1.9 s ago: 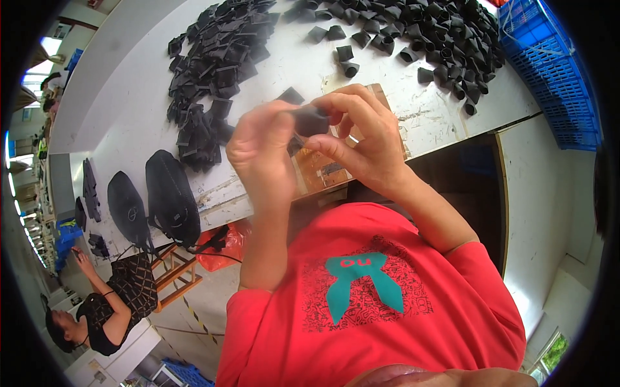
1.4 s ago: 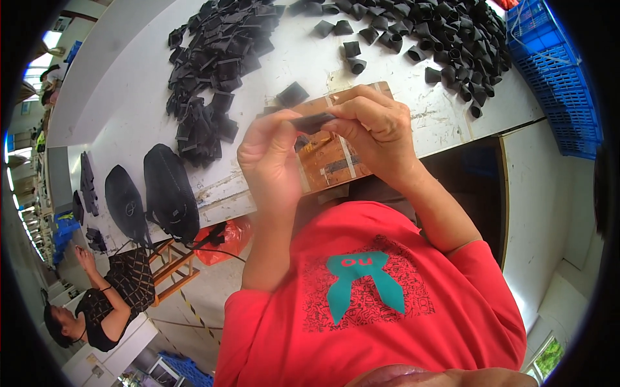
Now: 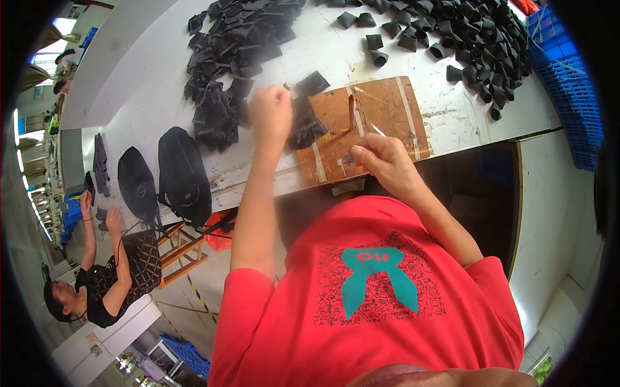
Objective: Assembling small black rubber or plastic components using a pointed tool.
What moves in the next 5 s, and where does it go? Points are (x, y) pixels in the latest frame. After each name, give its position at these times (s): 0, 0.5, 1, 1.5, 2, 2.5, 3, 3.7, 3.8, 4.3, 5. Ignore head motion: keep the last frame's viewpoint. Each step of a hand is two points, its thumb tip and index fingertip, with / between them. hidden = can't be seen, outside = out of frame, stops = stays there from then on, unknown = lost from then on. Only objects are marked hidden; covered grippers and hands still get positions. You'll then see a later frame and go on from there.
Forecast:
small black fabric sleeve: hidden (326, 128) (354, 153) (346, 156) (339, 141) (351, 136) (349, 137) (337, 102) (330, 99) (339, 100) (345, 104)
left hand: (284, 94)/(281, 95) (321, 131)/(328, 124) (340, 141)/(343, 140) (332, 149)/(335, 149) (331, 143)/(331, 144) (339, 140)/(332, 130) (330, 126)/(337, 106) (310, 93)/(319, 84) (295, 94)/(307, 86) (342, 103)/(338, 94) (345, 106)/(341, 100)
right hand: (354, 148)/(355, 155) (323, 149)/(333, 127) (353, 142)/(351, 137) (356, 143)/(356, 141) (357, 136)/(357, 136) (363, 133)/(362, 128) (359, 109)/(359, 130) (343, 125)/(355, 94) (345, 116)/(355, 93) (358, 115)/(359, 100) (356, 116)/(354, 105)

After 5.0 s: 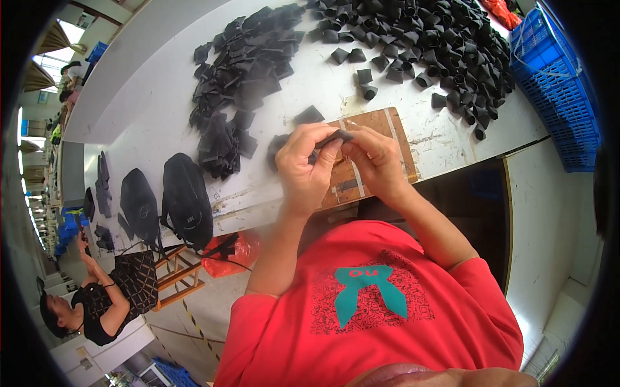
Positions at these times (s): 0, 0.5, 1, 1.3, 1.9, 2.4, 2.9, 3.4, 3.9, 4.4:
small black fabric sleeve: (336, 137) (397, 39) hidden hidden hidden hidden hidden hidden hidden hidden
small black fabric sleeve: (309, 118) (309, 118) (306, 132) (327, 174) (334, 173) (336, 177) (352, 179) (352, 175) (339, 167) (343, 150)
left hand: (336, 139)/(332, 134) (310, 122)/(306, 119) (301, 126)/(305, 121) (311, 170)/(325, 160) (329, 173)/(331, 174) (329, 173)/(331, 177) (345, 170)/(345, 169) (346, 174)/(342, 172) (331, 170)/(327, 165) (325, 151)/(322, 140)
right hand: (346, 148)/(344, 138) (402, 65)/(389, 72) (347, 179)/(349, 173) (326, 189)/(330, 175) (346, 182)/(345, 177) (340, 193)/(346, 173) (353, 169)/(356, 166) (354, 166)/(360, 169) (349, 171)/(348, 165) (350, 131)/(353, 154)

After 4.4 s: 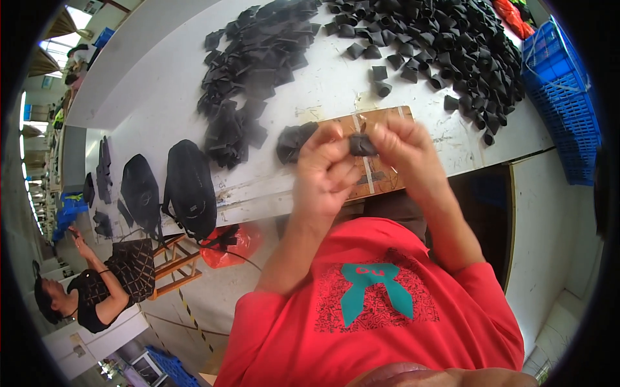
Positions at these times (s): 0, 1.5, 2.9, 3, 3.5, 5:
small black fabric sleeve: (362, 145) (359, 128) hidden hidden hidden hidden
small black fabric sleeve: hidden hidden (316, 128) (318, 122) (347, 176) (362, 152)
left hand: (344, 145)/(342, 133) (355, 127)/(359, 120) (311, 131)/(312, 124) (320, 135)/(325, 128) (325, 176)/(331, 162) (341, 150)/(340, 133)
right hand: (373, 127)/(372, 150) (365, 137)/(367, 127) (383, 138)/(374, 148) (359, 160)/(356, 172) (359, 160)/(353, 163) (370, 128)/(371, 149)

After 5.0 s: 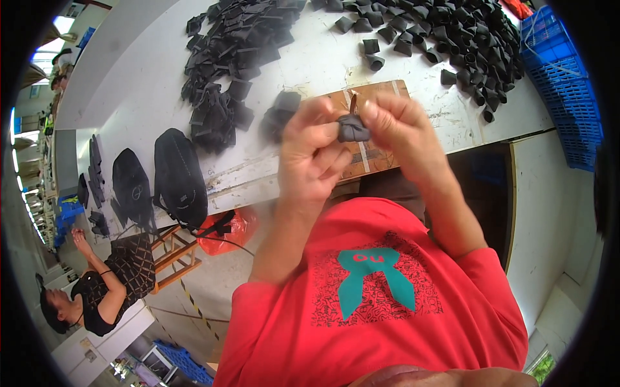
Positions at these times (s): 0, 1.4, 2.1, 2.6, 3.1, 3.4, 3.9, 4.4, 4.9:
small black fabric sleeve: (353, 129) (404, 34) hidden hidden hidden hidden hidden hidden hidden
small black fabric sleeve: hidden hidden (306, 132) (344, 145) (347, 111) (347, 111) (333, 105) hidden hidden
left hand: (330, 127)/(328, 109) (298, 118)/(296, 110) (302, 124)/(301, 123) (330, 145)/(326, 134) (320, 104)/(329, 94) (341, 104)/(327, 77) (304, 108)/(312, 100) (262, 100)/(259, 94) (299, 113)/(300, 108)
right hand: (361, 102)/(363, 126) (395, 65)/(384, 73) (339, 151)/(343, 146) (354, 137)/(355, 136) (355, 83)/(357, 110) (358, 93)/(357, 99) (356, 112)/(356, 98) (399, 69)/(381, 72) (348, 137)/(337, 155)

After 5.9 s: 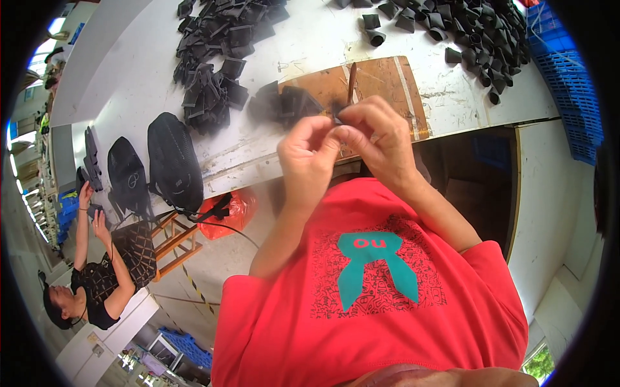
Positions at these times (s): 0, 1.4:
small black fabric sleeve: (338, 114) (357, 79)
left hand: (339, 128)/(335, 126) (341, 73)/(341, 59)
right hand: (345, 125)/(350, 114) (350, 95)/(362, 60)

